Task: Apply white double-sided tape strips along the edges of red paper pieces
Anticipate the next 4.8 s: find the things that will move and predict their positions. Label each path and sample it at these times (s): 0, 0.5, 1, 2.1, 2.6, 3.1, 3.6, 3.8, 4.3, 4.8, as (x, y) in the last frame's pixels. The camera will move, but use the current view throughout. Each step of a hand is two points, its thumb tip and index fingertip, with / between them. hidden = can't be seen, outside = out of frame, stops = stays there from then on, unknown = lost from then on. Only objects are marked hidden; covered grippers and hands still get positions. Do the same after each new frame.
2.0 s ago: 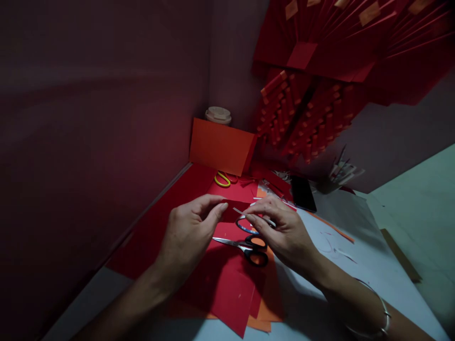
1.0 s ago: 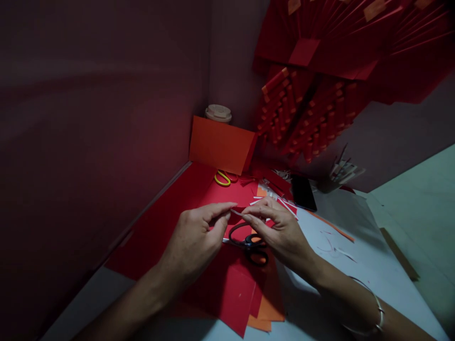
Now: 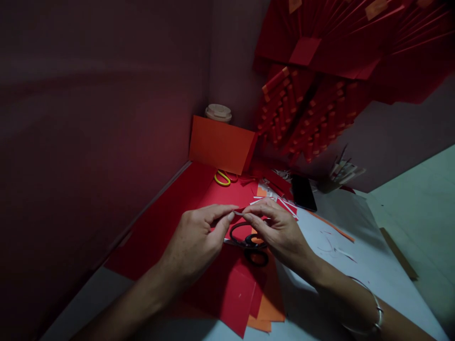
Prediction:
thin white double-sided tape roll: (242, 235) (244, 240) (249, 252) (250, 237) (251, 235) (259, 238) (258, 237) (257, 237) (254, 235) (238, 201)
small red paper piece: (235, 214) (231, 216) (226, 221) (227, 221) (228, 223) (224, 248) (223, 249) (225, 253) (226, 258) (216, 230)
left hand: (236, 216)/(245, 207) (230, 214)/(237, 210) (221, 206)/(227, 206) (220, 204)/(224, 207) (223, 205)/(225, 210) (238, 231)/(237, 235) (239, 230)/(235, 237) (240, 231)/(233, 236) (239, 228)/(231, 231) (221, 201)/(214, 207)
right hand: (246, 216)/(241, 218) (244, 222)/(237, 215) (244, 223)/(242, 229) (249, 216)/(248, 225) (251, 216)/(249, 223) (247, 233)/(248, 241) (248, 231)/(244, 237) (249, 231)/(244, 237) (248, 225)/(241, 214) unknown

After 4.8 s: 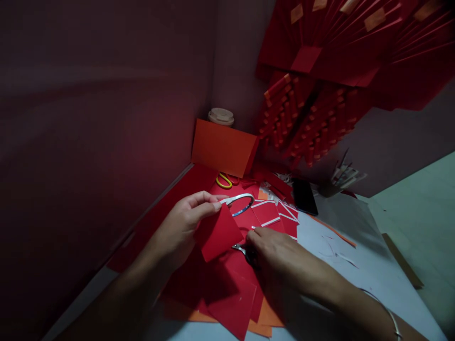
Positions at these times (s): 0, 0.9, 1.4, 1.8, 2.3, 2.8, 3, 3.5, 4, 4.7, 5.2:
black-handled scissors: (248, 245) (246, 234) (245, 234) (241, 233) (241, 232) (238, 232) (237, 231) (244, 228) (256, 256) (247, 265) (247, 265)
thin white double-sided tape roll: (240, 204) (224, 188) (233, 195) (232, 194) (233, 194) (231, 192) (231, 191) (237, 196) (226, 199) (242, 215) (244, 215)
small red paper piece: (218, 232) (210, 224) (215, 233) (214, 232) (215, 233) (213, 232) (212, 232) (218, 234) (209, 225) (220, 234) (223, 211)
left hand: (224, 204)/(216, 209) (211, 194)/(206, 202) (221, 203)/(217, 210) (220, 203)/(218, 208) (221, 202)/(219, 209) (219, 201)/(215, 209) (218, 201)/(213, 209) (223, 205)/(219, 212) (211, 195)/(207, 201) (225, 202)/(223, 207) (219, 193)/(214, 197)

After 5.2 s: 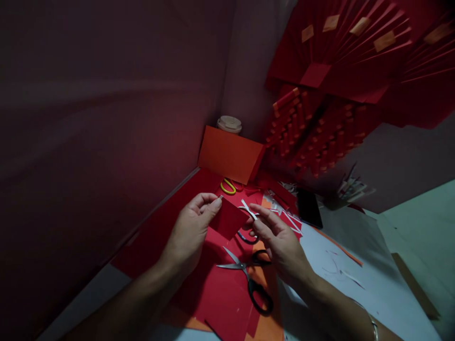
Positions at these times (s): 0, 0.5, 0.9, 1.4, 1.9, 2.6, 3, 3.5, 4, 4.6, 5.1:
thin white double-sided tape roll: (248, 223) (253, 231) (252, 220) (246, 241) (243, 247) (246, 250) (248, 252) (244, 257) (247, 259) (238, 247) (240, 244)
small red paper piece: (227, 218) (232, 230) (231, 216) (235, 222) (237, 225) (239, 230) (239, 232) (234, 236) (227, 232) (216, 224) (226, 226)
left hand: (225, 199)/(220, 203) (243, 231)/(246, 232) (231, 205)/(231, 203) (235, 218)/(243, 215) (238, 223)/(249, 217) (241, 225)/(252, 219) (243, 228)/(252, 220) (243, 230)/(252, 226) (238, 224)/(245, 221) (232, 213)/(237, 214) (229, 206)/(230, 207)
right hand: (254, 222)/(251, 208) (248, 232)/(246, 220) (258, 222)/(256, 214) (246, 234)/(243, 225) (248, 231)/(246, 227) (250, 233)/(248, 229) (249, 231)/(246, 230) (248, 234)/(244, 232) (249, 236)/(239, 228) (242, 241)/(234, 235) (243, 236)/(241, 238)

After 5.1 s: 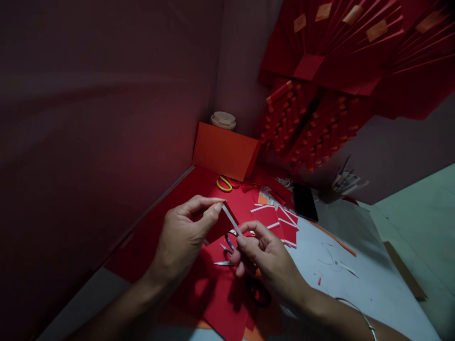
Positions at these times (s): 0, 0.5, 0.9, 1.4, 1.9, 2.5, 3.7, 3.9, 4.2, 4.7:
black-handled scissors: (250, 277) (250, 277) (250, 277) (250, 277) (250, 277) (250, 277) (250, 277) (250, 277) (250, 277) (243, 266)
thin white double-sided tape roll: (235, 242) (240, 246) (248, 248) (250, 251) (245, 246) (245, 248) (248, 238) (247, 238) (236, 207) (230, 205)
small red paper piece: (220, 225) (219, 226) (224, 228) (226, 242) (224, 238) (223, 246) (218, 250) (220, 253) (219, 233) (218, 229)
left hand: (222, 204)/(224, 206) (223, 203)/(223, 203) (228, 207)/(226, 211) (235, 231)/(232, 234) (237, 229)/(229, 231) (237, 234)/(230, 226) (237, 228)/(230, 230) (237, 231)/(230, 230) (227, 210)/(220, 213) (224, 205)/(225, 202)
right hand: (237, 235)/(236, 236) (241, 234)/(237, 227) (246, 230)/(243, 229) (242, 234)/(243, 238) (243, 234)/(243, 243) (244, 237)/(246, 247) (252, 232)/(241, 220) (254, 228)/(245, 216) (264, 231)/(261, 226) (259, 276)/(254, 275)

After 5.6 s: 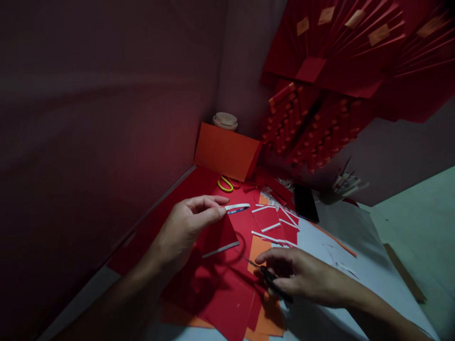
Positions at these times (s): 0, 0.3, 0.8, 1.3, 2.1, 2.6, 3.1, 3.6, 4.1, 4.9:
black-handled scissors: (267, 276) (273, 277) (258, 273) (257, 270) (265, 269) (250, 262) (255, 266) stops
thin white double-sided tape roll: (238, 208) (238, 210) (243, 216) (249, 222) (246, 218) (239, 207) (253, 227) (240, 212) (246, 214) (247, 222)
small red paper piece: (219, 235) (220, 239) (220, 252) (230, 255) (228, 253) (227, 238) (243, 257) (267, 223) (269, 218) (269, 218)
small red paper piece: (231, 306) (231, 306) (231, 306) (231, 306) (231, 306) (231, 306) (231, 306) (231, 306) (237, 308) (244, 283)
left hand: (227, 208)/(222, 217) (226, 208)/(221, 216) (233, 218)/(229, 225) (240, 224)/(236, 232) (238, 223)/(232, 230) (229, 209)/(224, 217) (246, 227)/(240, 236) (241, 220)/(237, 209) (241, 219)/(239, 212) (246, 221)/(244, 221)
right hand: (271, 286)/(255, 267) (284, 293)/(262, 274) (255, 287)/(245, 266) (256, 284)/(245, 264) (269, 277)/(255, 259) (260, 269)/(246, 257) (262, 272)/(254, 256) (279, 226)/(279, 223) (238, 336)/(247, 294) (259, 270)/(264, 287)

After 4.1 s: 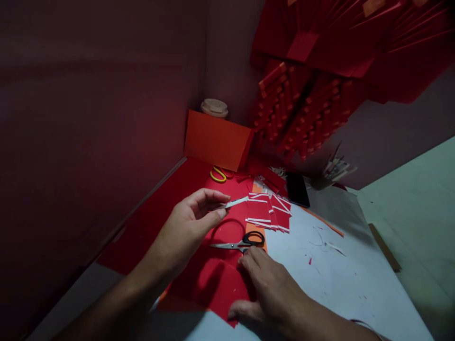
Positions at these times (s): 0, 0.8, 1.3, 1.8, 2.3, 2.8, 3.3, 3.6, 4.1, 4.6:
thin white double-sided tape roll: (235, 203) (237, 211) (236, 213) (243, 214) (247, 202) (248, 201) (240, 208) (238, 211) (244, 227) (251, 208)
small red paper piece: (230, 293) (234, 271) (228, 236) (228, 231) (224, 210) (222, 221) (221, 235) (221, 238) (216, 237) (210, 214)
left hand: (230, 208)/(228, 202) (235, 209)/(234, 210) (234, 214)/(233, 216) (228, 206)/(228, 210) (218, 195)/(210, 199) (225, 211)/(223, 201) (232, 220)/(236, 214) (234, 219)/(236, 222) (230, 215)/(225, 221) (219, 195)/(215, 195)
right hand: (231, 318)/(239, 279) (250, 256)/(254, 271) (241, 228)/(239, 225) (247, 218)/(242, 224) (252, 211)/(254, 212) (244, 219)/(250, 218) (240, 226)/(242, 226) (239, 227)/(239, 228) (239, 225)/(234, 219) (254, 209)/(255, 215)

